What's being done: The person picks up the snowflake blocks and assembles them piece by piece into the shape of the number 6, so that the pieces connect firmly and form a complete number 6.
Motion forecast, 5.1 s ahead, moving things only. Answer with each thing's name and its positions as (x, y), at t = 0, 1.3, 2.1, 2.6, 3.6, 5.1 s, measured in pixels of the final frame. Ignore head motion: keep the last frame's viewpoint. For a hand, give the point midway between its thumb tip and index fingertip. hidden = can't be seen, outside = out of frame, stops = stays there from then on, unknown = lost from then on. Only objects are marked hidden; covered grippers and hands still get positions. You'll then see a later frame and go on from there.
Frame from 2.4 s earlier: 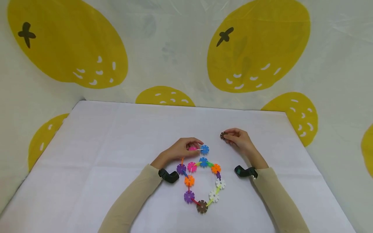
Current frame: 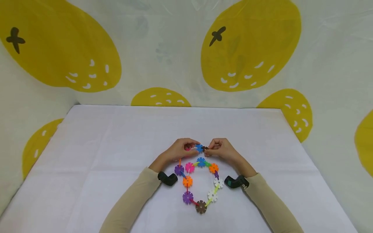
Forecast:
brown snowflake block: (205, 148) (205, 145) hidden hidden hidden (216, 153)
multicolored snowflake block assembly: (199, 177) (199, 178) (196, 175) (196, 174) (195, 174) (194, 166)
left hand: (203, 149) (181, 165) (185, 158) (189, 157) (190, 156) (182, 175)
right hand: (211, 151) (198, 152) (197, 153) (195, 152) (194, 152) (223, 157)

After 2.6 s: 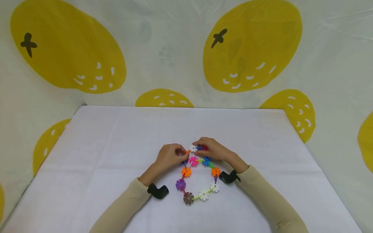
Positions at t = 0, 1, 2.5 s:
multicolored snowflake block assembly: (198, 173) (197, 172) (196, 165)
left hand: (191, 157) (192, 155) (185, 174)
right hand: (197, 151) (196, 151) (225, 156)

